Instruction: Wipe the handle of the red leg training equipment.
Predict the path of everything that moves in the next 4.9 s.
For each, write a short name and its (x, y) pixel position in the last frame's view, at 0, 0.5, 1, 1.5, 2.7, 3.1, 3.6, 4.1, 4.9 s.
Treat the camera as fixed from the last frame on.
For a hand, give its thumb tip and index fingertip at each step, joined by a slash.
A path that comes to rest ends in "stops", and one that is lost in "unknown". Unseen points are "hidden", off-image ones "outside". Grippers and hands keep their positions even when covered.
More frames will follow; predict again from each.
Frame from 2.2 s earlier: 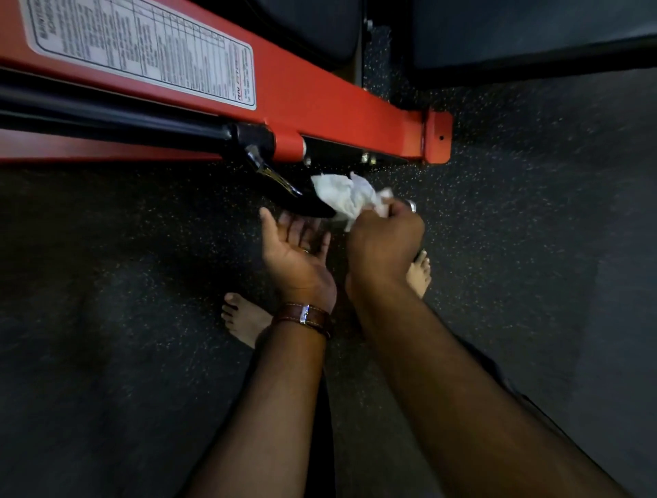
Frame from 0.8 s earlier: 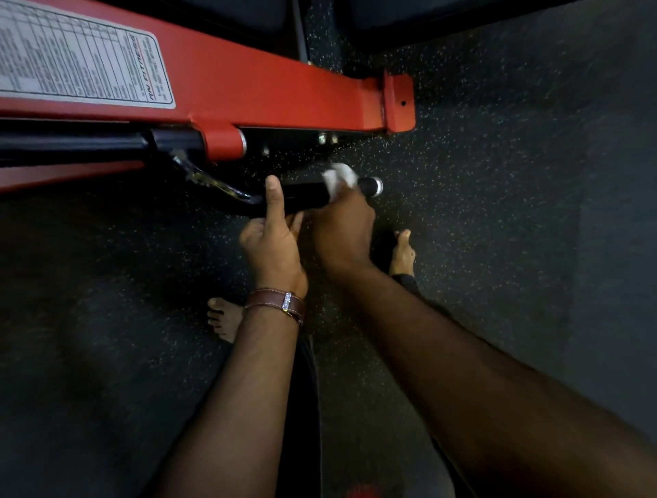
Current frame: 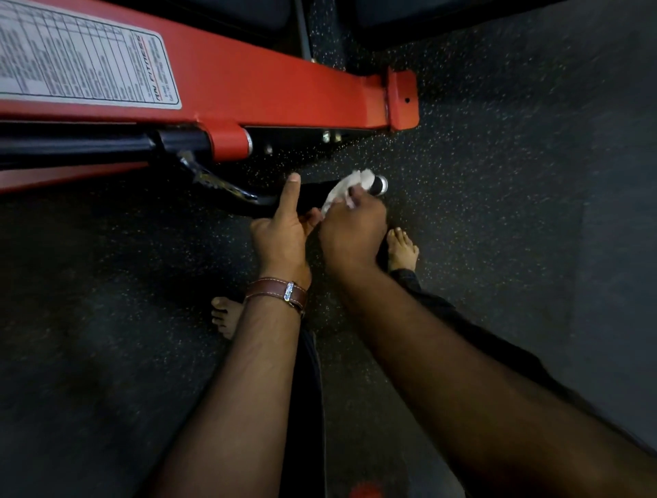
white crumpled wipe: (349, 188) (298, 173) (359, 169) (355, 203) (320, 165) (343, 170) (384, 170) (352, 198) (359, 190)
left hand: (300, 181)/(303, 192) (313, 180)/(307, 182) (317, 178)/(314, 185) (321, 180)/(324, 191) (295, 174)/(302, 184) (277, 172)/(299, 182) (301, 180)/(301, 190) (291, 181)/(279, 199) (355, 215)/(349, 206)
right hand: (338, 208)/(334, 195) (321, 190)/(310, 180) (367, 191)/(362, 172) (364, 201)/(344, 203) (329, 175)/(319, 168) (350, 180)/(336, 179) (377, 175)/(373, 183) (352, 197)/(347, 191) (361, 181)/(329, 183)

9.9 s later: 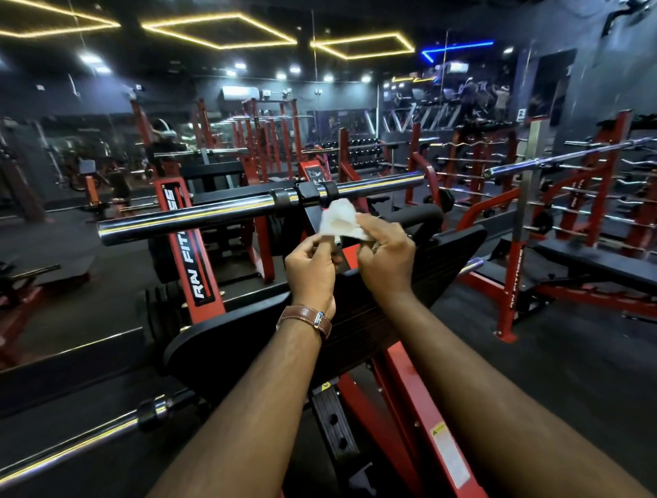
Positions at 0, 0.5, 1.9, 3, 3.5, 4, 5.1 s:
white crumpled wipe: (342, 221) (373, 239) (340, 221) (427, 207) (418, 228) (380, 212) (399, 204)
left hand: (331, 236)/(337, 236) (331, 230)/(337, 235) (334, 232)/(333, 232) (350, 242)/(344, 225) (353, 239)/(352, 223) (353, 243)/(353, 223) (383, 225)/(369, 216)
right hand: (374, 244)/(366, 215) (365, 237)/(359, 225) (352, 248)/(352, 242) (418, 230)/(416, 221) (380, 228)/(382, 219) (383, 248)/(384, 233) (413, 222)/(405, 206)

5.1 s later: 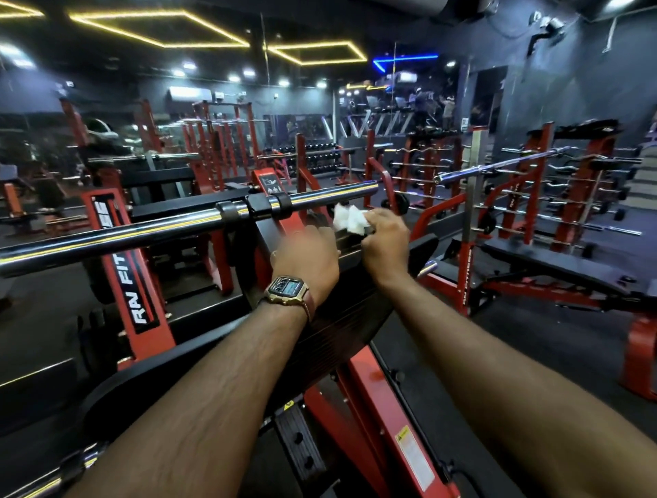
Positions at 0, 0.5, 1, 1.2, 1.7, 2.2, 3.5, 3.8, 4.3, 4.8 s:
white crumpled wipe: (351, 219) (333, 225) (367, 213) (359, 230) (393, 221) (397, 237) (382, 212) (387, 216) (366, 254) (355, 261)
left hand: (335, 242)/(321, 232) (331, 238)/(326, 230) (351, 238)/(334, 235) (358, 238)/(338, 232) (370, 237)/(343, 236) (371, 235)/(346, 239) (375, 231)/(356, 224) (379, 231)/(360, 220) stops
right hand: (367, 236)/(358, 220) (350, 248)/(345, 227) (392, 234)/(386, 216) (375, 239)/(365, 223) (405, 229)/(397, 226) (377, 241)/(381, 228) (389, 224)/(386, 230) (392, 229)/(380, 230) (381, 245)/(380, 245) (373, 252)/(371, 256)

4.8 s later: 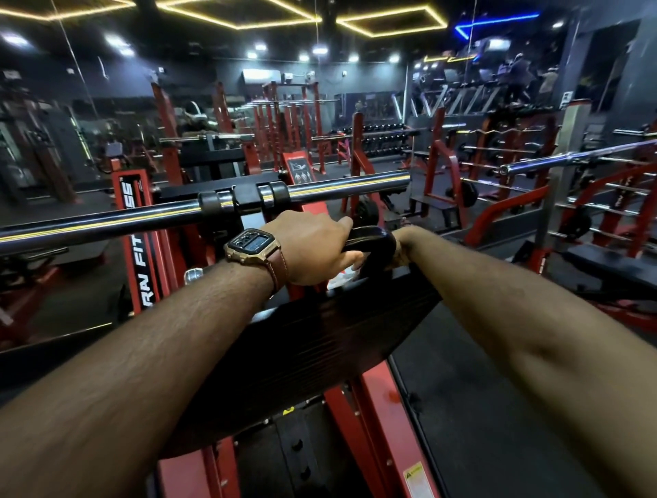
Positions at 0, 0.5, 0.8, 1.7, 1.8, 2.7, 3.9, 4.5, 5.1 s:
white crumpled wipe: (347, 276) (345, 274) (347, 277) (382, 209) (368, 248) (354, 223) (283, 245) (315, 467) hidden
left hand: (362, 248)/(339, 232) (362, 248)/(338, 231) (361, 246)/(337, 230) (361, 245)/(337, 227) (361, 245)/(337, 227) (321, 260)/(295, 243) (257, 267)/(256, 258) (259, 453)/(282, 421) unknown
right hand: (373, 266)/(367, 272) (356, 260)/(360, 260) (357, 263)/(362, 263) (385, 233)/(382, 240) (386, 229)/(383, 235) (361, 266)/(352, 232) (291, 307)/(269, 255) (332, 488)/(315, 434) unknown

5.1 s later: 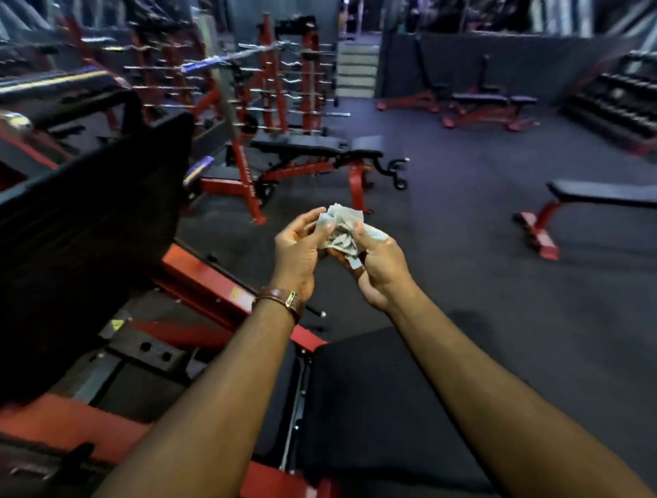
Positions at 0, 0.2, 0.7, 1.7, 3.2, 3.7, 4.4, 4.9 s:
white crumpled wipe: (345, 231) (446, 256) outside outside (488, 158) (422, 156) (347, 193) (305, 235)
left hand: (340, 229)/(337, 217) (442, 254)/(437, 243) outside outside (489, 159)/(483, 159) (426, 157)/(421, 159) (351, 198)/(348, 198) (309, 238)/(306, 240)
right hand: (356, 229)/(342, 224) (445, 270)/(437, 257) outside outside (488, 154)/(486, 156) (422, 153)/(419, 156) (349, 192)/(345, 192) (308, 234)/(304, 234)

